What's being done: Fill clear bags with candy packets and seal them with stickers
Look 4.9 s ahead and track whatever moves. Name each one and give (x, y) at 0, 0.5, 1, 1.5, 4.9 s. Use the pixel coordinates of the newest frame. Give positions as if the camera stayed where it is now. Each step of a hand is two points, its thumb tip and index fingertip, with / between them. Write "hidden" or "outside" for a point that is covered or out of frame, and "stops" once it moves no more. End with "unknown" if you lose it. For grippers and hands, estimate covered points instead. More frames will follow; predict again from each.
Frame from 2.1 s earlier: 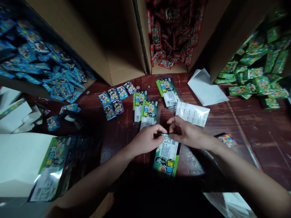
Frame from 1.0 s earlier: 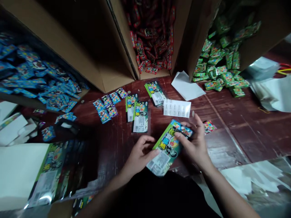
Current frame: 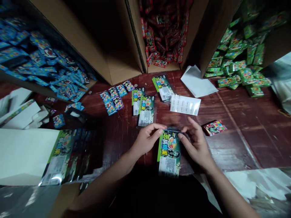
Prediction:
clear bag with green printed card: (170, 153) (170, 152) (171, 157) (168, 155) (47, 161)
clear bag with green printed card: (146, 111) (146, 111) (146, 111) (146, 111) (139, 129)
left hand: (161, 130)/(164, 128) (168, 130)/(168, 130) (170, 137)/(169, 135) (170, 137)/(170, 134) (145, 122)/(147, 120)
right hand: (181, 137)/(190, 119) (180, 131)/(192, 111) (184, 138)/(183, 131) (176, 137)/(175, 132) (151, 122)/(155, 113)

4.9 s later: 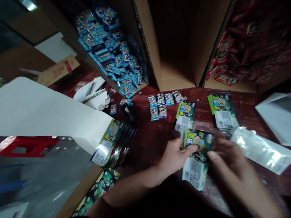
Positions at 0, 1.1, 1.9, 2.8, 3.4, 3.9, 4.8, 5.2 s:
clear bag with green printed card: (196, 156) (172, 145) (213, 175) outside outside outside (253, 207) (261, 206)
blue and purple candy packet pair: (173, 97) (181, 103) (226, 182) hidden hidden hidden hidden hidden
red candy packet: outside outside outside outside outside outside (244, 199) (239, 194)
green candy packet: hidden hidden hidden outside outside outside (265, 213) (259, 208)
left hand: (201, 148)/(199, 144) (176, 163)/(181, 140) (191, 177)/(203, 157) (231, 179)/(243, 156) outside outside (209, 194)/(219, 167) (212, 197)/(225, 169)
right hand: (213, 155)/(216, 143) (181, 114)/(180, 96) (228, 213)/(227, 166) outside outside outside (243, 214)/(247, 184) outside/(265, 192)

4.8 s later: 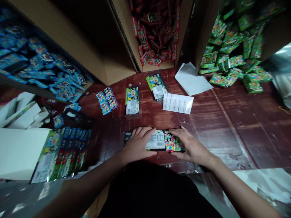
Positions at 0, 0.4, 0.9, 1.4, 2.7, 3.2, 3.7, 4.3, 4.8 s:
clear bag with green printed card: (148, 140) (150, 137) (153, 132) (156, 130) (150, 126) (158, 126) (158, 128) (157, 135) (159, 116)
green candy packet: (179, 143) (178, 142) (174, 137) hidden hidden hidden hidden hidden hidden
left hand: (155, 152)/(156, 129) (157, 153)/(159, 129) (163, 149)/(163, 125) (160, 125)/(158, 115) (153, 120)/(153, 120) (163, 120)/(164, 119) (161, 119)/(164, 118) (162, 126)/(164, 120) (141, 120)/(134, 108)
right hand: (172, 152)/(168, 131) (181, 155)/(178, 131) (177, 147)/(172, 124) (173, 126)/(171, 122) (164, 118)/(162, 123) (166, 93)/(166, 93) (172, 105)/(170, 101) (169, 122)/(165, 110) (180, 124)/(200, 111)

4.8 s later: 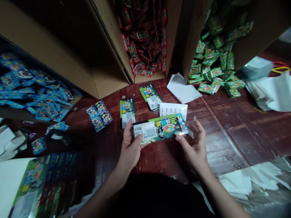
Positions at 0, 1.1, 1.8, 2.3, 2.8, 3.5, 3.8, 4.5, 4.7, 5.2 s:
clear bag with green printed card: (160, 130) (164, 165) (168, 174) (164, 174) (156, 171) (95, 173) stops
clear bag with green printed card: (127, 112) (127, 112) (127, 112) (127, 112) (127, 112) (129, 117) (136, 145) (155, 158) (161, 161) (157, 156)
left hand: (142, 135)/(133, 122) (154, 146)/(154, 140) (161, 156)/(160, 151) (156, 161)/(155, 153) (148, 159)/(150, 152) (107, 145)/(105, 135) (131, 132)/(124, 125) (155, 160)/(156, 147) (158, 163)/(163, 149) (157, 160)/(157, 152)
right hand: (182, 136)/(198, 121) (169, 155)/(181, 131) unknown

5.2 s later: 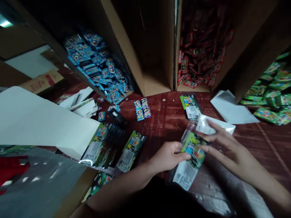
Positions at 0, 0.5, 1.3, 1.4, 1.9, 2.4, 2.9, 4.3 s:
clear bag with green printed card: (190, 159) (160, 144) (131, 142) (131, 145) (167, 145) (181, 147) (192, 154) hidden
blue and purple candy packet pair: (143, 113) (143, 113) (143, 113) (143, 117) (194, 151) (223, 167) (218, 171) hidden
left hand: (193, 160)/(192, 154) (158, 137)/(153, 133) (126, 137)/(126, 137) (124, 140)/(125, 139) (159, 146)/(152, 134) (182, 160)/(195, 145) (193, 169)/(203, 147) (209, 81)/(208, 70)
right hand: (205, 151)/(202, 146) (164, 136)/(166, 134) (140, 118)/(137, 110) (140, 121)/(135, 114) (191, 158)/(189, 143) (219, 175)/(224, 161) (219, 189)/(221, 159) (275, 124)/outside

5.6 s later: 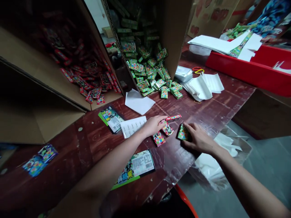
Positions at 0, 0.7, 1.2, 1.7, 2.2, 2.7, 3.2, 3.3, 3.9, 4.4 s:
red candy packet: (159, 139) (159, 139) (159, 139) (159, 139) (159, 139) (157, 137) (161, 143) (167, 153) (167, 159) (164, 163)
red candy packet: (167, 129) (170, 126) (173, 132) stops
red candy packet: (174, 118) (174, 118) (173, 111) (170, 116) (167, 118) stops
green candy packet: (176, 93) (176, 93) (176, 93) (176, 107) (179, 112) (180, 112) (175, 113) stops
green candy packet: (177, 87) (177, 87) (177, 87) (177, 87) (177, 87) (177, 87) (172, 92) (171, 93) (175, 94) (175, 94)
left hand: (166, 124)/(168, 118) (171, 131)/(167, 124) (171, 112)/(174, 108) (168, 121)/(172, 107) (168, 124)/(167, 112) (162, 137)/(159, 120) (163, 150)/(160, 128) (168, 161)/(167, 136) (169, 168)/(169, 151) (166, 182)/(162, 150)
right hand: (183, 141)/(182, 125) (184, 141)/(185, 127) (180, 101)/(178, 92) (184, 110)/(177, 105) (183, 111)/(178, 109) (181, 119)/(179, 102) (173, 100)/(171, 88) (171, 98)/(170, 90) (184, 92)/(183, 92) (176, 102)/(181, 91)

